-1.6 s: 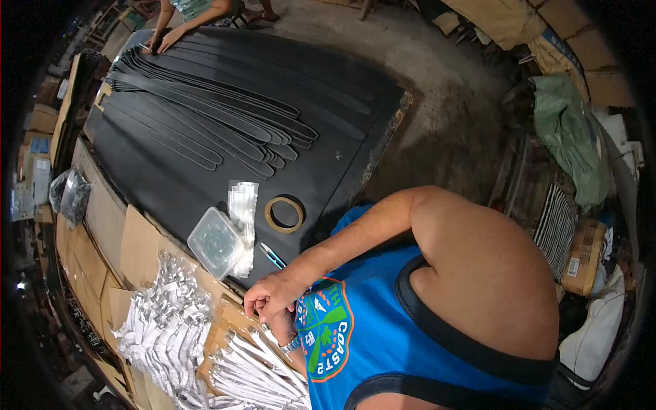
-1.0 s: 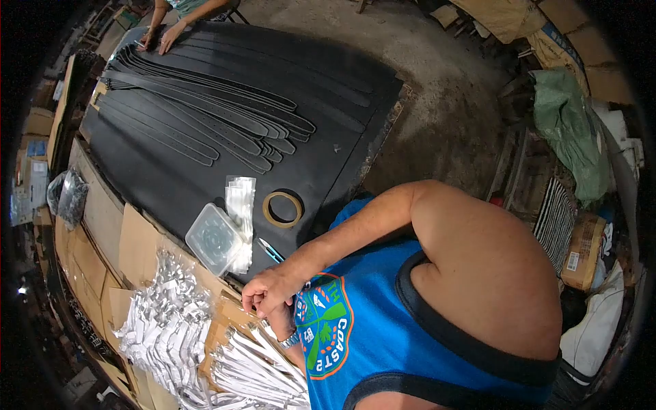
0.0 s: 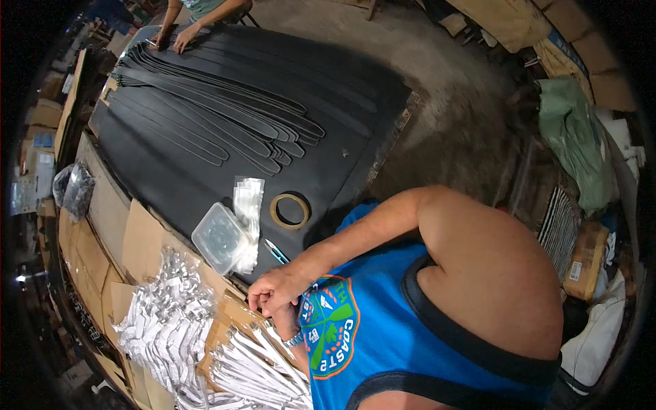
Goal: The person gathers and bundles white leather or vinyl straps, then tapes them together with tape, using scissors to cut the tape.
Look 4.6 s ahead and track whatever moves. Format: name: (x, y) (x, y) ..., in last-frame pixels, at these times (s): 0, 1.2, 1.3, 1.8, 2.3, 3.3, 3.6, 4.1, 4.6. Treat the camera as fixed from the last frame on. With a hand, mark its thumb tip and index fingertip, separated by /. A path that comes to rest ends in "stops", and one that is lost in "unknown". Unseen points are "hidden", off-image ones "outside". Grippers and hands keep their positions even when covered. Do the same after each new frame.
left hand: (289, 288)/(285, 281) (286, 284)/(282, 278) (285, 285)/(281, 279) (282, 285)/(278, 280) (283, 284)/(280, 281) (279, 278)/(282, 281) stops
right hand: (267, 317)/(256, 311) (265, 316)/(256, 311) (266, 316)/(257, 312) (265, 319)/(258, 313) (265, 317)/(260, 312) (249, 257)/(237, 249) (249, 136)/(242, 117) (256, 129)/(251, 110) (264, 133)/(253, 121)

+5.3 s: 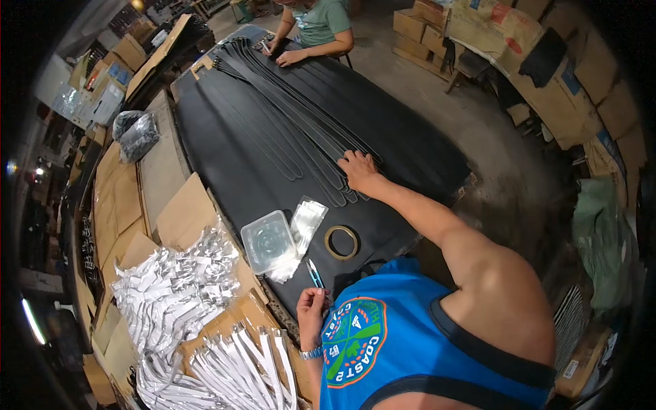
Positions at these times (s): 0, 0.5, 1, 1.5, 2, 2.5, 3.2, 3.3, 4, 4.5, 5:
long black leather belt strap: (373, 107) (373, 107) (373, 107) (382, 120) stops
left hand: (320, 291)/(324, 293) (322, 289)/(324, 291) (329, 285)/(331, 288) stops
right hand: (352, 178)/(343, 164) (361, 182)/(358, 164) (387, 211)/(385, 196) (429, 174)/(435, 165) (428, 173)/(434, 164) (428, 174)/(434, 164) (429, 174)/(433, 160) (429, 174)/(430, 159) (419, 175)/(420, 164) (433, 179)/(436, 171) (437, 176)/(435, 174)

